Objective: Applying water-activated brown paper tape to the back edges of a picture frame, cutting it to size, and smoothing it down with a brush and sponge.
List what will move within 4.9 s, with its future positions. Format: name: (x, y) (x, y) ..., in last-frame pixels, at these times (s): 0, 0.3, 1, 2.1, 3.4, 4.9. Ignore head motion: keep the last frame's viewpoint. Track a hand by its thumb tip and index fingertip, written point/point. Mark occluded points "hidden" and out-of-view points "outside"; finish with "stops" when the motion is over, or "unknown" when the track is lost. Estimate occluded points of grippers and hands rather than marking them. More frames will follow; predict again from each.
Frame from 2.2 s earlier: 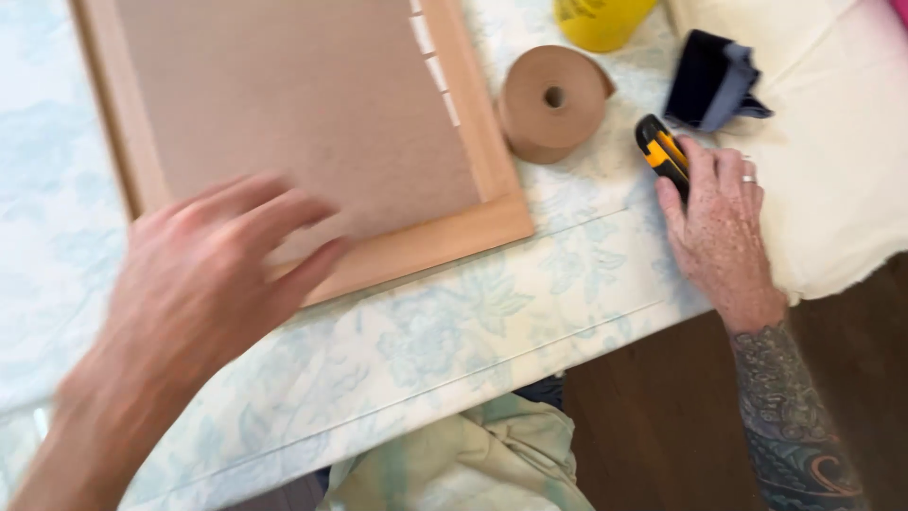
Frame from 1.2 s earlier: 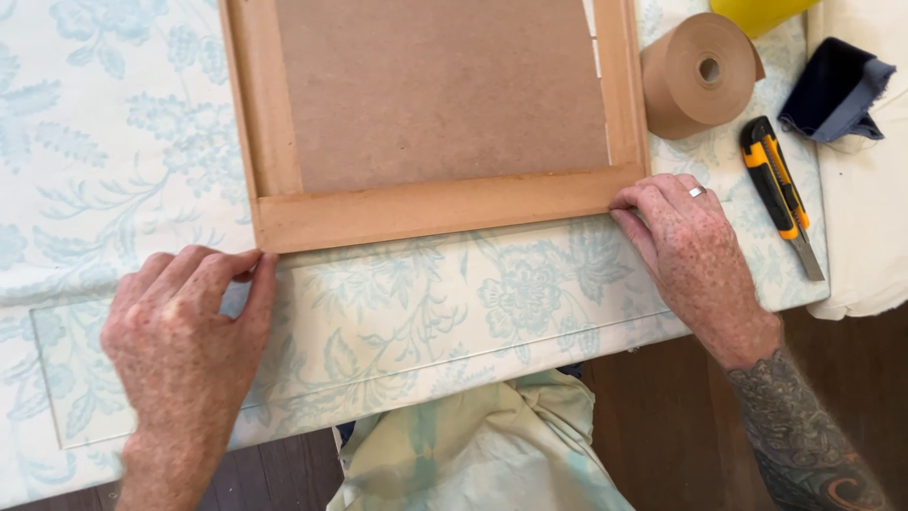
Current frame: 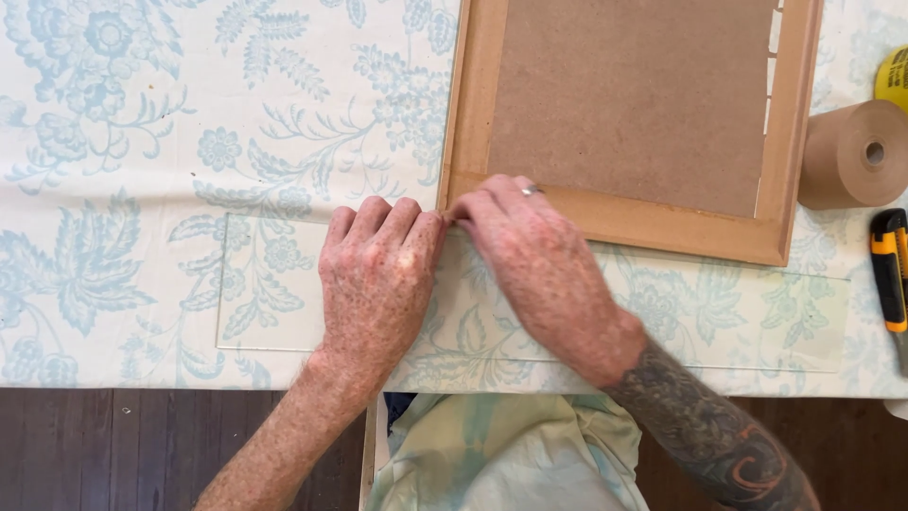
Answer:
strip of brown paper tape: (617, 223) (621, 225) (594, 232) (614, 230) (581, 246) (612, 233)
left hand: (427, 210)/(425, 240) (436, 231)/(436, 229) (450, 227)/(454, 222) (449, 232)/(441, 214) (437, 228)/(422, 237) (446, 221)/(446, 238)
right hand: (466, 234)/(457, 215) (476, 228)/(463, 219) (707, 275)/(702, 259) (574, 237)/(569, 236) (757, 286)/(768, 267) (571, 259)/(584, 236)

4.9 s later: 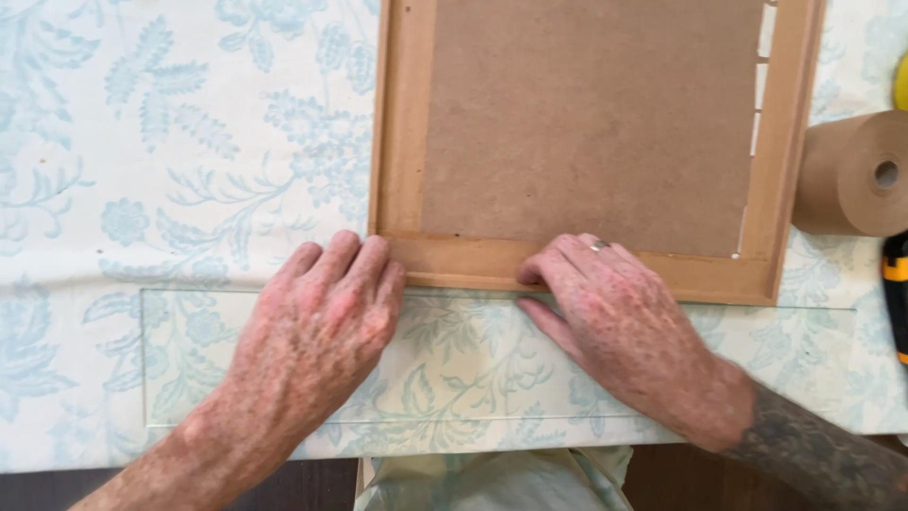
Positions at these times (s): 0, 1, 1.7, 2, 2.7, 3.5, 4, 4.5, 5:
dark blue folded cloth: hidden hidden outside (883, 193) (616, 198) (407, 191) (405, 187) (377, 194) (407, 159)
left hand: (371, 281)/(374, 298) (361, 257)/(357, 275) (451, 318)/(444, 289) (515, 368)/(492, 304) (548, 357)/(490, 280) (538, 355)/(479, 283) (550, 357)/(481, 280) (545, 360)/(479, 283) (545, 364)/(480, 283)
right hand: (521, 309)/(533, 285) (413, 288)/(404, 277) outside unknown

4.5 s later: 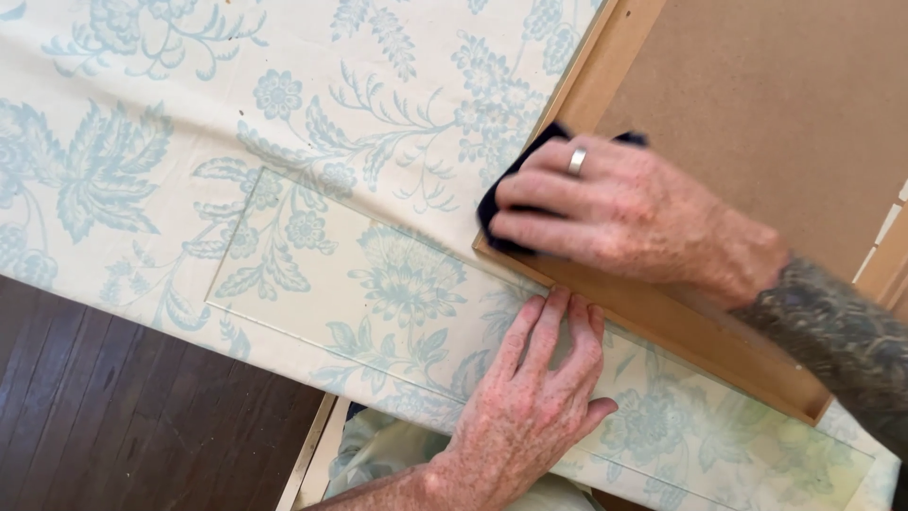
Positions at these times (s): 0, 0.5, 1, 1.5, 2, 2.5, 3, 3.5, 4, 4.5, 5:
dark blue folded cloth: (522, 185) (563, 165) (545, 184) (539, 207) (540, 209) (530, 210) (548, 165) (547, 185) (561, 206) (745, 300) (827, 358)
right hand: (528, 218)/(502, 209) (562, 207)/(521, 194) (531, 257)/(498, 237) (518, 233)/(496, 220) (524, 215)/(511, 216) (510, 240)/(485, 231) (534, 241)/(511, 230) (542, 226)/(507, 220) (545, 257)/(514, 245) (733, 347)/(689, 336) (829, 423)/(797, 404)

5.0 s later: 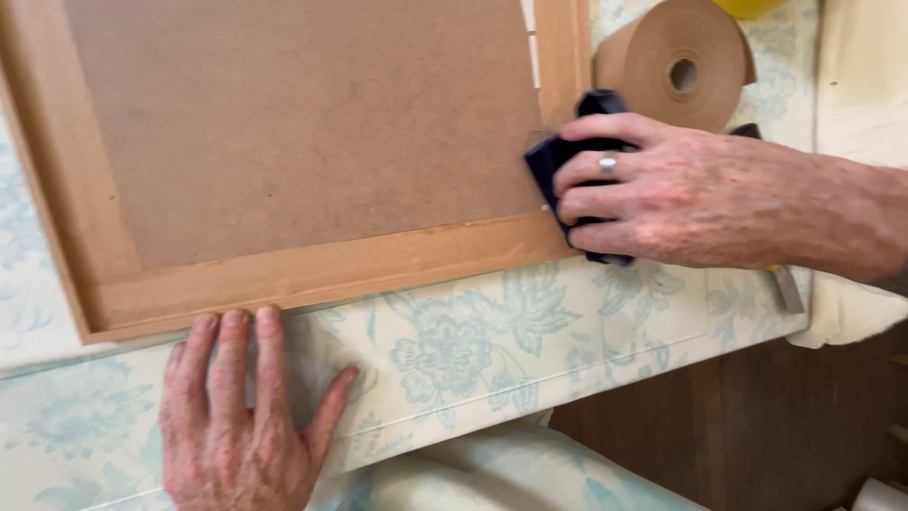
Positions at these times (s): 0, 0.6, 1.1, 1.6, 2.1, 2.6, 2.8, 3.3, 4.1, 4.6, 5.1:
dark blue folded cloth: (575, 170) (556, 106) (587, 158) (587, 177) (619, 160) (524, 272) (301, 309) (310, 332) (200, 369) (148, 360) (141, 367)
left hand: (356, 366)/(267, 316) (356, 376)/(275, 317) (360, 376)/(272, 317) (365, 370)/(269, 315) (361, 385)/(268, 316) (362, 379)/(266, 311) (352, 385)/(255, 312) (343, 399)/(227, 324) (17, 304)/outside (56, 299)/outside (15, 296)/(3, 214)
right hand: (615, 232)/(573, 236) (650, 179)/(589, 167) (633, 219)/(588, 218) (618, 231)/(572, 218) (597, 198)/(571, 178) (525, 275)/(500, 256) (349, 302)/(304, 288) (320, 323)/(270, 322) (212, 358)/(174, 354) (182, 352)/(132, 351) (166, 357)/(109, 359)

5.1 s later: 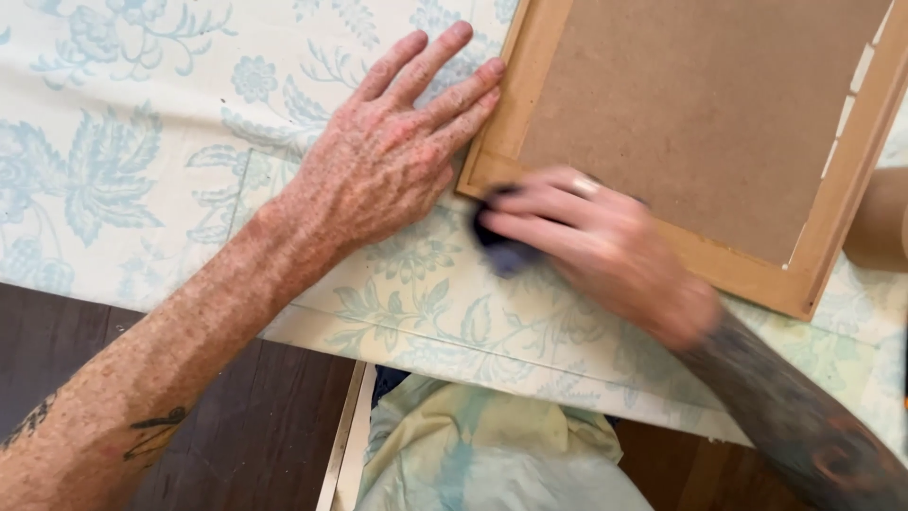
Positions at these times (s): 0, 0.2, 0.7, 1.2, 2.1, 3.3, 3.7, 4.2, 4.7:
dark blue folded cloth: (504, 234) (527, 241) (659, 231) (571, 115) outside (776, 252) (556, 199) (520, 155) (535, 153)
left hand: (451, 143)/(500, 87) (444, 138)/(499, 87) (426, 123)/(462, 47) (520, 36)/outside (694, 189)/(731, 154) (533, 104)/(548, 86) (490, 171)/(469, 181) (478, 185)/(471, 178) (508, 183)/(502, 182)
right hand: (516, 237)/(497, 217) (539, 242)/(518, 222) (670, 257)/(635, 219) (511, 185)/(490, 167) outside (781, 252)/(749, 211) (551, 212)/(485, 153) (525, 149)/(506, 118) (528, 143)/(512, 127)

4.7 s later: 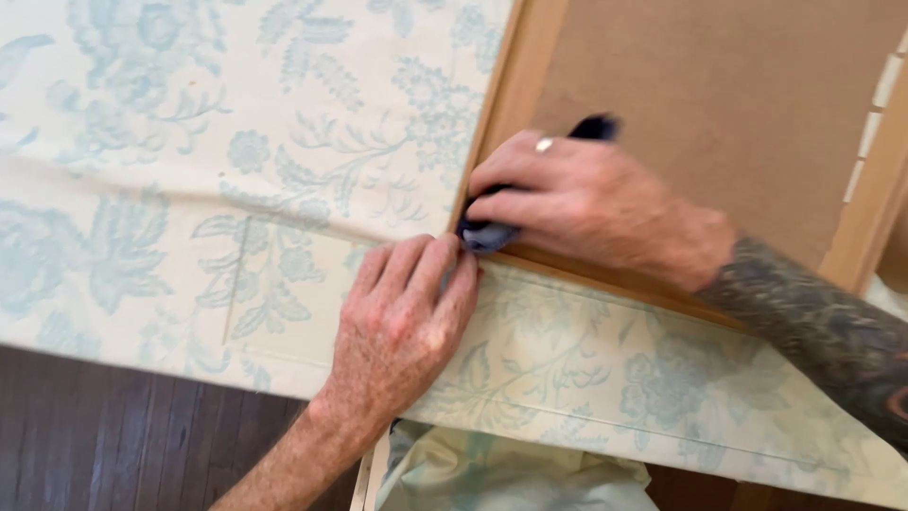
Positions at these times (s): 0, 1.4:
dark blue folded cloth: (499, 220) (870, 329)
left hand: (470, 255)/(466, 252) (518, 268)/(505, 259)
right hand: (492, 210)/(475, 196) (837, 325)/(788, 310)

